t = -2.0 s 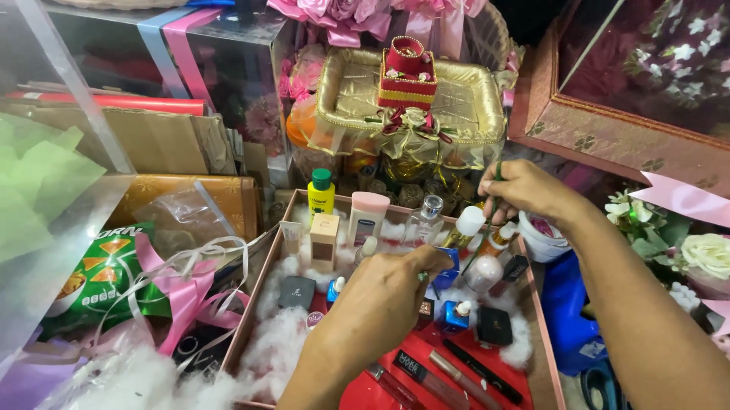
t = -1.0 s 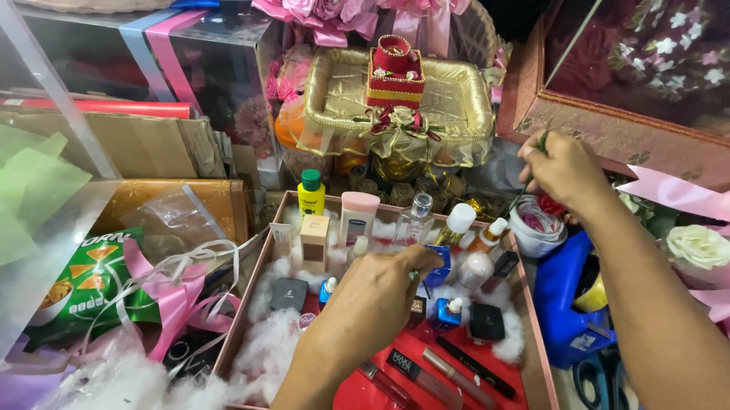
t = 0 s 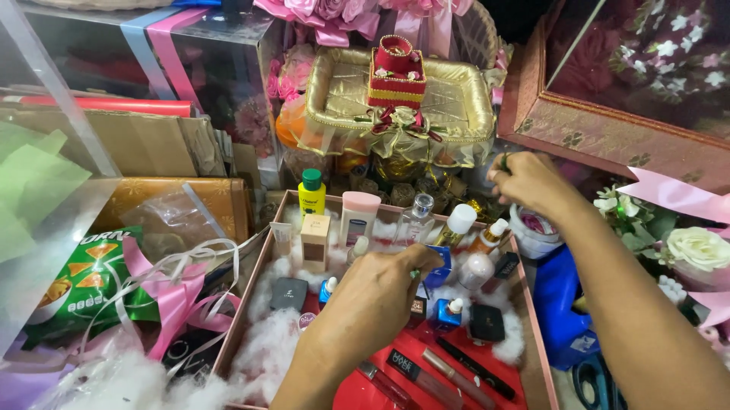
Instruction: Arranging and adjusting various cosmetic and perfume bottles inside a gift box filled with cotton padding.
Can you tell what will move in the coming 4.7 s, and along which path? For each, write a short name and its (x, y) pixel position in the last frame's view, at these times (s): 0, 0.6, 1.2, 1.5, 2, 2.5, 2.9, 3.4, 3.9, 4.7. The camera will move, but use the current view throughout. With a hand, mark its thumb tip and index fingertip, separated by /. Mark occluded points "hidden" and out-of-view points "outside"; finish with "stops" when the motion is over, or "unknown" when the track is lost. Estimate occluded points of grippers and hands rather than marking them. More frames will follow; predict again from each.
thin green stick: (495, 186) (491, 190) (482, 212) (480, 218) (486, 220) (587, 190) (529, 224) (503, 205) (519, 195) (545, 225)
left hand: (412, 278)/(435, 263) (413, 275)/(433, 262) (413, 273)/(432, 261) (409, 274)/(431, 264) (397, 280)/(430, 263) (408, 278)/(436, 263) (415, 277)/(436, 265) stops
right hand: (490, 172)/(489, 183) (483, 177)/(479, 189) (474, 199)/(477, 221) (473, 206)/(474, 224) (480, 210)/(476, 232) (597, 169)/(580, 181) (526, 204)/(520, 218) (498, 191)/(495, 209) (511, 183)/(506, 195) (543, 209)/(535, 221)

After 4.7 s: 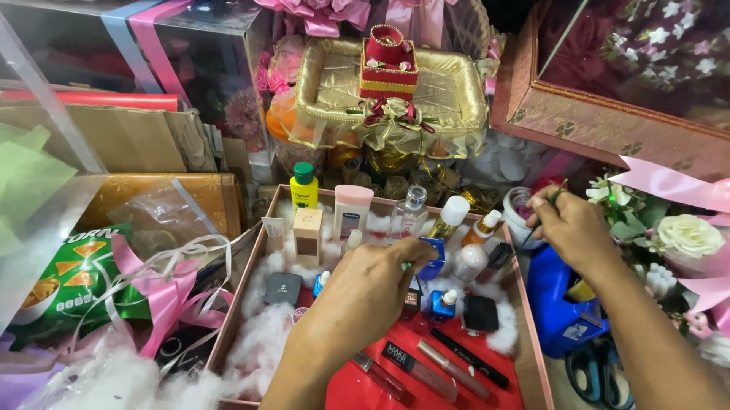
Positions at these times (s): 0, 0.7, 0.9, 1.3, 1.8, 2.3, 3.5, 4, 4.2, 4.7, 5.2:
thin green stick: (540, 214) (553, 216) (564, 225) (518, 250) (548, 230) (586, 220) (534, 283) (523, 277) (524, 269) (525, 301) (524, 265)
left hand: (409, 269)/(429, 255) (409, 268)/(430, 255) (408, 268)/(431, 253) (410, 268)/(429, 256) (411, 269)/(429, 257) (409, 268)/(429, 258) (501, 337)/(514, 323) (467, 350)/(490, 340) (480, 380)/(492, 337) (467, 350)/(496, 331) (478, 381)/(490, 339)
right hand: (538, 198)/(529, 210) (548, 199)/(545, 205) (561, 212)/(552, 221) (521, 236)/(515, 237) (543, 220)/(535, 221) (591, 190)/(579, 199) (534, 265)/(529, 258) (523, 268)/(522, 286) (530, 267)/(527, 280) (527, 288)/(533, 310) (531, 258)/(523, 275)

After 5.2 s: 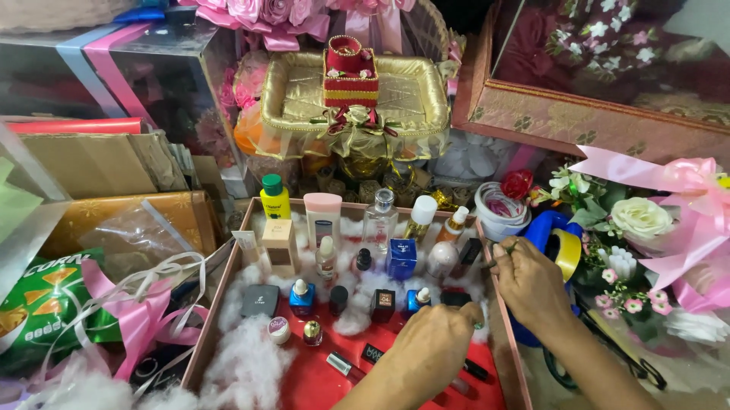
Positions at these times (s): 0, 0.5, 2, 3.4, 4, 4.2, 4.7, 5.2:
thin green stick: (496, 259) (517, 271) (512, 289) (479, 277) (492, 273) (485, 273) (477, 274) (478, 268)
left hand: (457, 376)/(466, 334) (441, 349)/(474, 325) (411, 311)/(446, 286) (426, 304)/(440, 300) (425, 305)/(442, 296) (430, 299)/(445, 292) (429, 300)/(446, 296) (444, 296)/(451, 298)
right hand: (501, 251)/(497, 269) (525, 256)/(514, 267) (518, 280)/(509, 291) (487, 265)/(478, 276) (506, 258)/(492, 271) (495, 257)/(479, 273) (484, 262)/(476, 275) (473, 260)/(465, 276)

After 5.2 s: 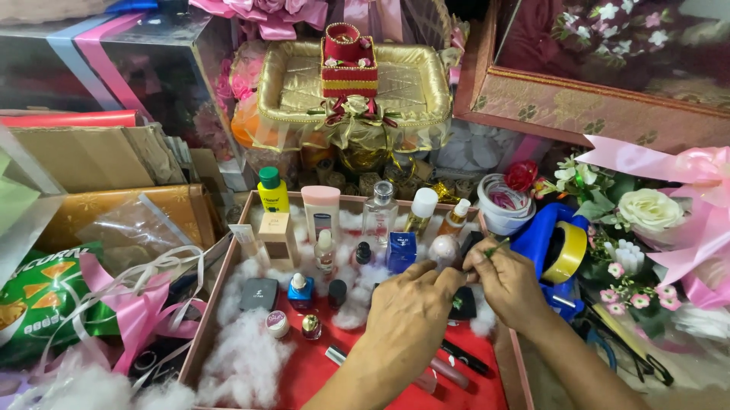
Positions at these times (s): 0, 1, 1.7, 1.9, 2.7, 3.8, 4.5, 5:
thin green stick: (479, 262) (496, 261) (504, 271) (500, 279) (497, 281) (553, 275) (522, 293) (522, 332)
left hand: (443, 291)/(450, 293) (422, 295)/(443, 290) (428, 293)/(447, 282) (426, 295)/(448, 284) (419, 293)/(444, 277) (413, 295)/(445, 268) (412, 297)/(442, 271) (416, 289)/(444, 274)
right hand: (474, 254)/(465, 269) (505, 246)/(494, 261) (522, 259)/(504, 271) (511, 266)/(495, 276) (510, 272)/(495, 276) (564, 274)/(548, 271) (514, 293)/(501, 278) (533, 348)/(517, 328)

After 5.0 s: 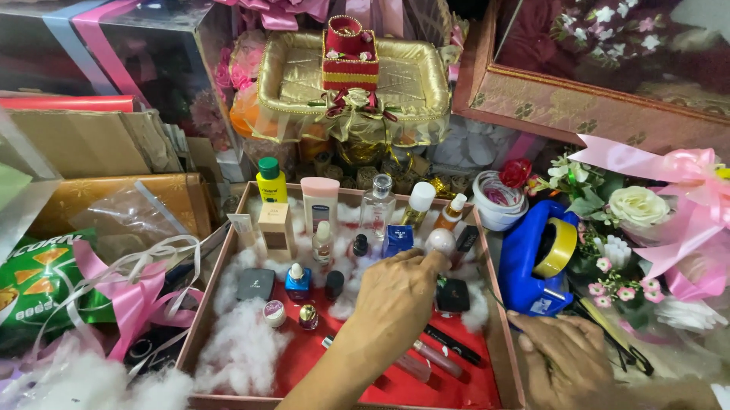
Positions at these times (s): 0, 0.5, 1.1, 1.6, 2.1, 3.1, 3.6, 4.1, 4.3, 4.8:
thin green stick: (516, 321) (516, 302) (503, 258) (493, 241) (496, 249) (493, 255) (516, 240) (501, 266) (498, 264) (518, 263)
left hand: (413, 280)/(440, 266) (414, 289)/(444, 270) (453, 292)/(473, 284) (447, 294)/(460, 294) (446, 290)/(466, 282) (455, 303)/(478, 290) (451, 305)/(472, 297) (448, 302)/(482, 286) (468, 306)/(484, 293) (461, 311)/(473, 311)
right hand: (526, 336)/(511, 318) (561, 307)/(545, 291) (511, 239)/(502, 261) (503, 226)/(501, 241) (513, 232)/(505, 242) (493, 234)/(511, 262) (522, 219)/(512, 234) (503, 241)/(503, 266) (501, 239)/(501, 264) (530, 234)/(517, 255)

